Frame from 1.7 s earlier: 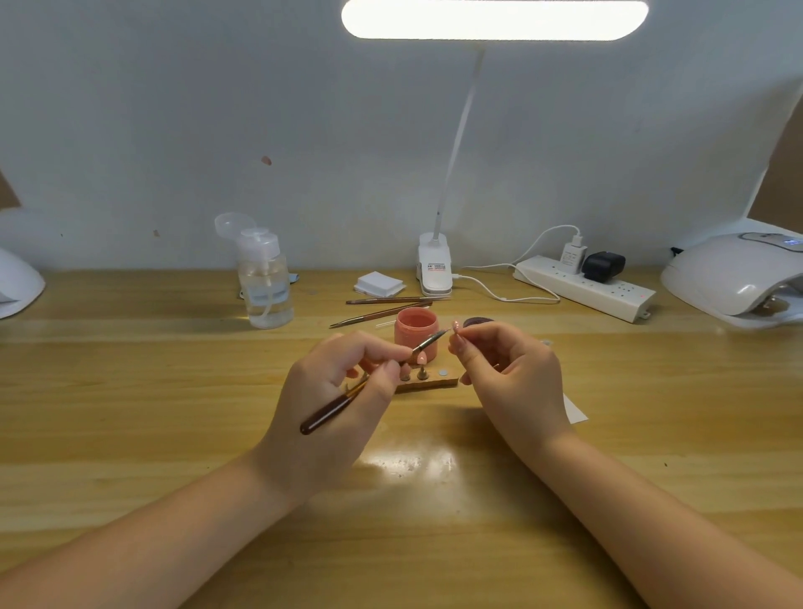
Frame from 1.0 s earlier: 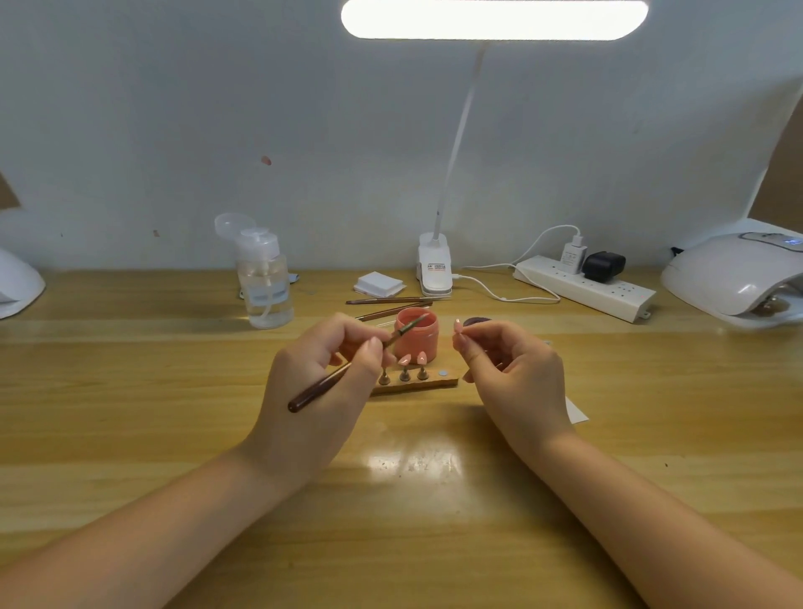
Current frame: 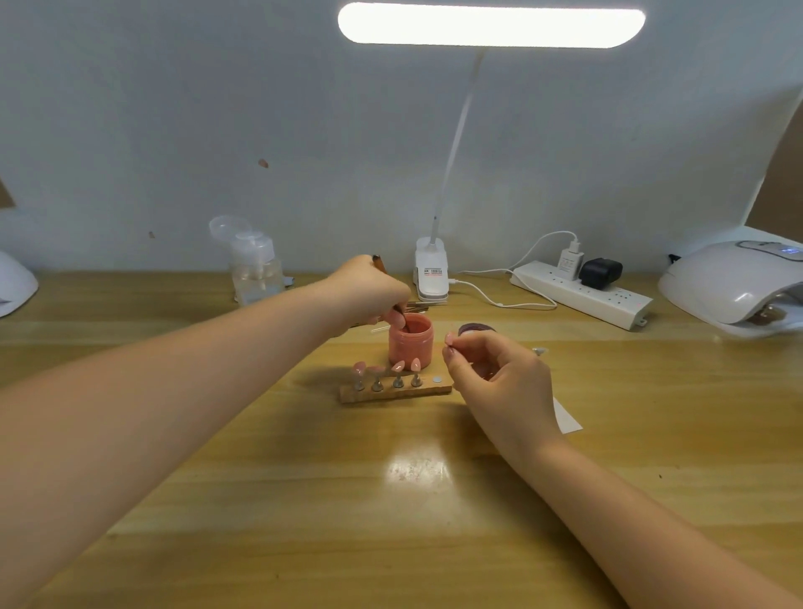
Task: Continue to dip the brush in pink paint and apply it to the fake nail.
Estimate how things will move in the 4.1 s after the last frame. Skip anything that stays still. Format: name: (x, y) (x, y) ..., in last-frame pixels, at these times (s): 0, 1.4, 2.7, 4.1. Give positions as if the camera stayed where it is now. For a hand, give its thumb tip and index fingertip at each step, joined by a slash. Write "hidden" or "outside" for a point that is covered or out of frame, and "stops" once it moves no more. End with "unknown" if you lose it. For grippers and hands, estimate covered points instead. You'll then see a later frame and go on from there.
brown-handled nail brush: (393, 294) (376, 399) (376, 386) (362, 372)
left hand: (403, 296)/(397, 297) (400, 382)/(414, 371) (400, 369)/(416, 359) (373, 349)/(394, 361)

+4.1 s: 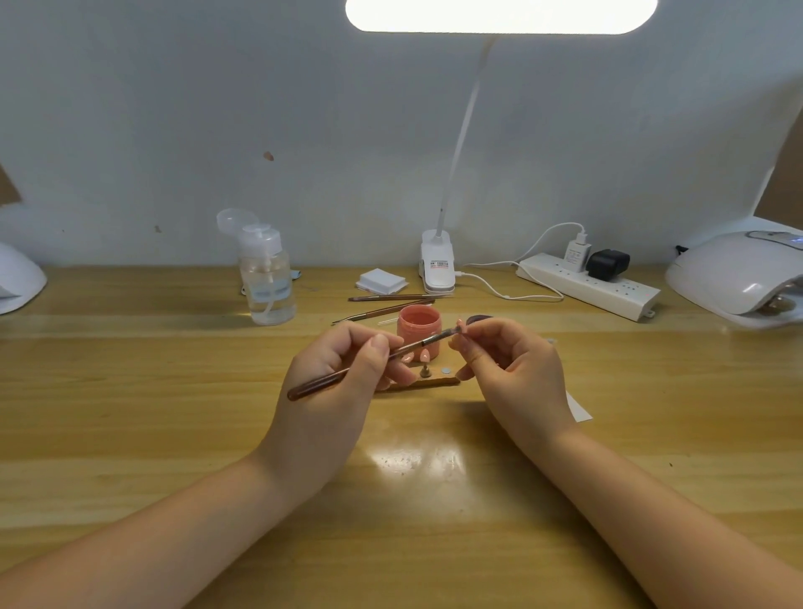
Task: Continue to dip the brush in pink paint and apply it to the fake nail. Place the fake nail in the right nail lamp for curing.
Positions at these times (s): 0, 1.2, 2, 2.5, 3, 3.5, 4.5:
brown-handled nail brush: (374, 362) (317, 344) (299, 336) (393, 303) (674, 325) (663, 322) (634, 321)
pink fake nail on metal stand: (460, 329) (444, 365) (430, 382) (629, 299) outside outside hidden
wooden holder with pink nails: (406, 384) (404, 382) (383, 384) (579, 299) outside outside (789, 306)
left hand: (384, 339)/(405, 350) (321, 323)/(341, 323) (299, 314)/(317, 316) (395, 277)/(417, 281) (689, 311)/(694, 304) (680, 309)/(688, 309) (649, 303)/(654, 308)
right hand: (456, 344)/(456, 333) (432, 368)/(437, 343) (426, 403)/(428, 385) (618, 326)/(627, 324) outside outside (787, 241)/(775, 243)

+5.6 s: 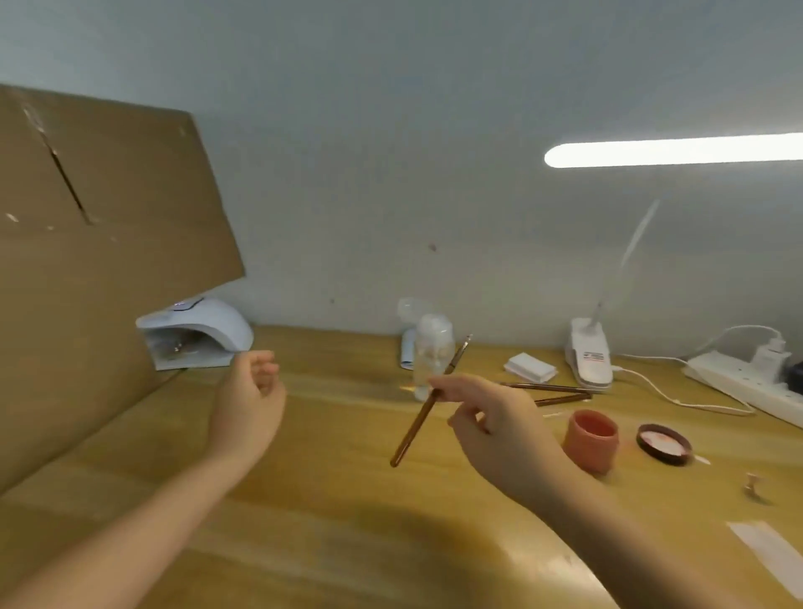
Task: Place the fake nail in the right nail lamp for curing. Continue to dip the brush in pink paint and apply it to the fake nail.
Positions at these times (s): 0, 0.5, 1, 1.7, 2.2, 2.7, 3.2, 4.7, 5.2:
brown-handled nail brush: (432, 399) (362, 407) (361, 410) (612, 431) (639, 476) (631, 483) (592, 442) (465, 439) (468, 440)
wooden holder with clear nails: (183, 347) hidden hidden (482, 402) (531, 502) (534, 505) (560, 519) stops
clear fake nail on metal stand: hidden hidden hidden (505, 369) (572, 485) (574, 486) (599, 501) stops
right hand: (456, 408)/(420, 371) (377, 441)/(356, 399) (373, 458)/(354, 412) (652, 467)/(604, 414) (676, 506)/(634, 454) (667, 513)/(626, 463) (638, 467)/(600, 420) (593, 454)/(616, 385) (574, 448)/(607, 407)

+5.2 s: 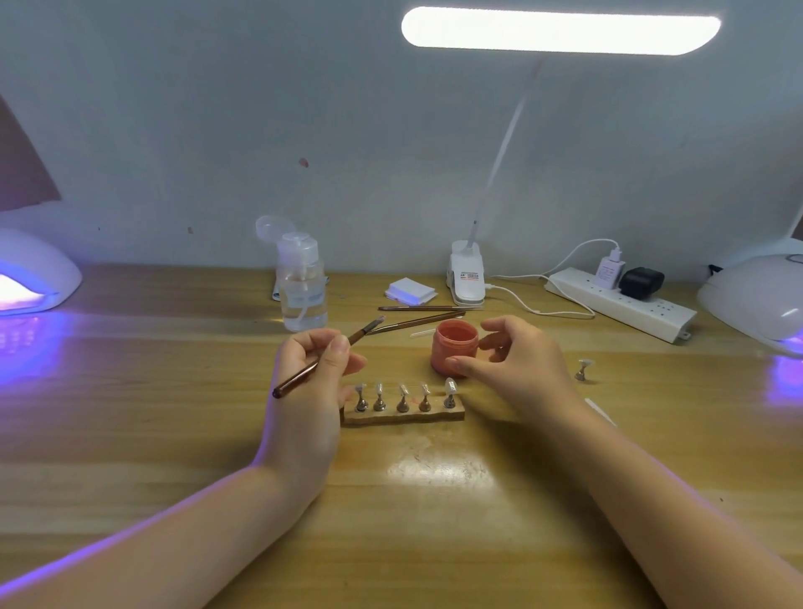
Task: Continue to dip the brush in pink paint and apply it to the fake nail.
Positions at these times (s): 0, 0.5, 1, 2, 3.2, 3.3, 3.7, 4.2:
brown-handled nail brush: (327, 357) (350, 354) (343, 332) (362, 357) (427, 285) (414, 294) (400, 300) (371, 327)
pink paint jar: (454, 348) (464, 328) (465, 346) (471, 356) stops
clear fake nail on metal stand: (449, 393) (449, 393) (449, 393) (449, 393) (489, 401) (488, 403) (485, 403) (496, 375)
left hand: (335, 337)/(341, 333) (365, 342)/(370, 327) (358, 319)/(371, 311) (370, 345)/(389, 340) (439, 287)/(441, 297) (426, 294)/(427, 301) (406, 299)/(412, 306) (380, 315)/(399, 320)
right hand: (444, 358)/(478, 317) (445, 346)/(493, 284) (450, 351)/(496, 293) (520, 404)/(526, 390) (465, 404)/(466, 399) (463, 405)/(465, 400) (472, 406)/(475, 407) (481, 378)/(477, 366)

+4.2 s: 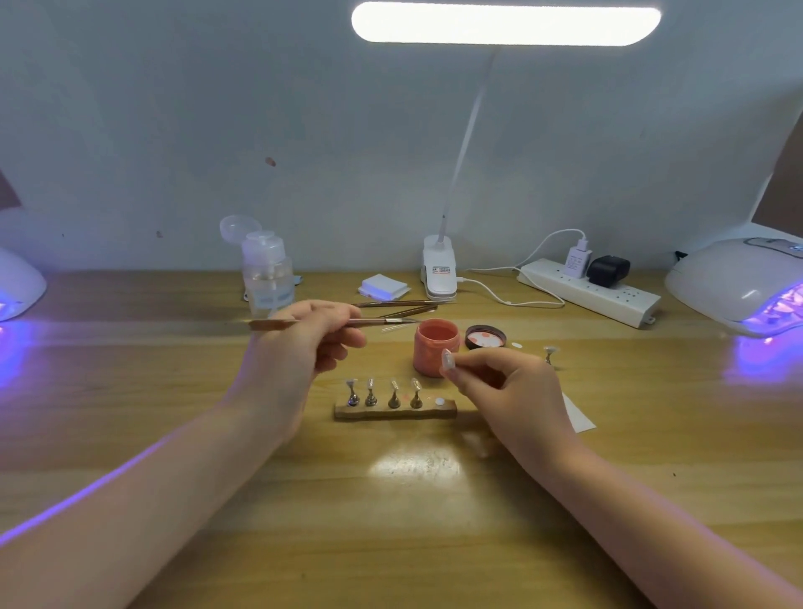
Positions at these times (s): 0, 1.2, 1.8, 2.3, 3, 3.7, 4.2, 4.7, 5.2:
brown-handled nail brush: (333, 323) (377, 396) (418, 291) (373, 288) (373, 386) (382, 395) (334, 367) (396, 298) (415, 298)
left hand: (342, 311)/(360, 315) (402, 387)/(418, 376) (427, 291)/(431, 303) (378, 289)/(394, 298) (397, 377)/(415, 358) (403, 387)/(424, 369) (344, 351)/(365, 341) (407, 290)/(416, 312) (425, 301)/(435, 315)
right hand: (445, 368)/(440, 357) (444, 367)/(440, 358) (439, 369)/(438, 363) (441, 365)/(438, 370) (444, 365)/(441, 359) (445, 365)/(439, 361) (452, 360)/(448, 366) (454, 365)/(457, 377) (451, 364)/(455, 379)

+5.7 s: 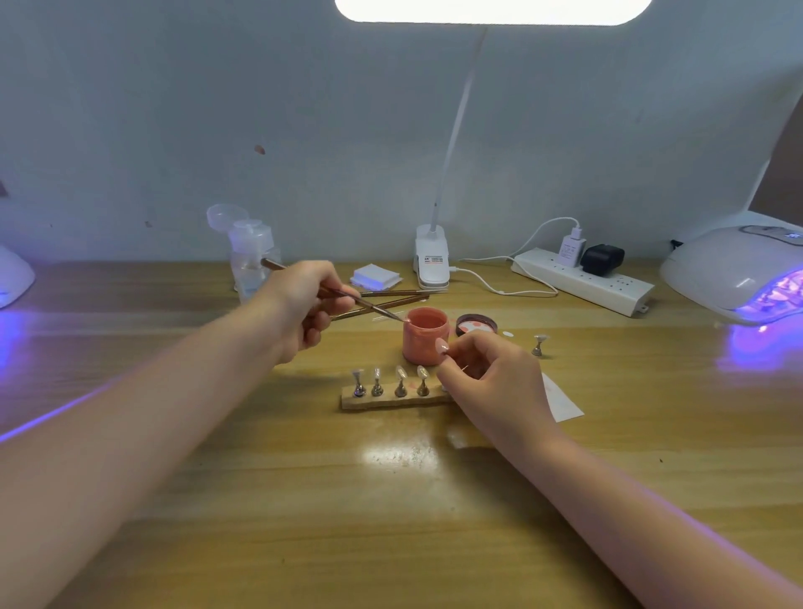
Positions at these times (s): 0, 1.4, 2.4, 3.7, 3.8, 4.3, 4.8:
brown-handled nail brush: (336, 291) (360, 377) (378, 274) (360, 371) (370, 371) (365, 364) (385, 279)
left hand: (339, 291)/(361, 299) (387, 368)/(411, 356) (384, 273)/(404, 286) (389, 358)/(408, 347) (391, 363)/(412, 349) (388, 356)/(409, 344) (395, 269)/(408, 292)
right hand: (437, 350)/(440, 364) (442, 349)/(438, 344) (445, 353)/(441, 356) (441, 346)/(436, 347) (441, 346)/(437, 347) (441, 344)/(438, 345) (442, 343)/(443, 348)

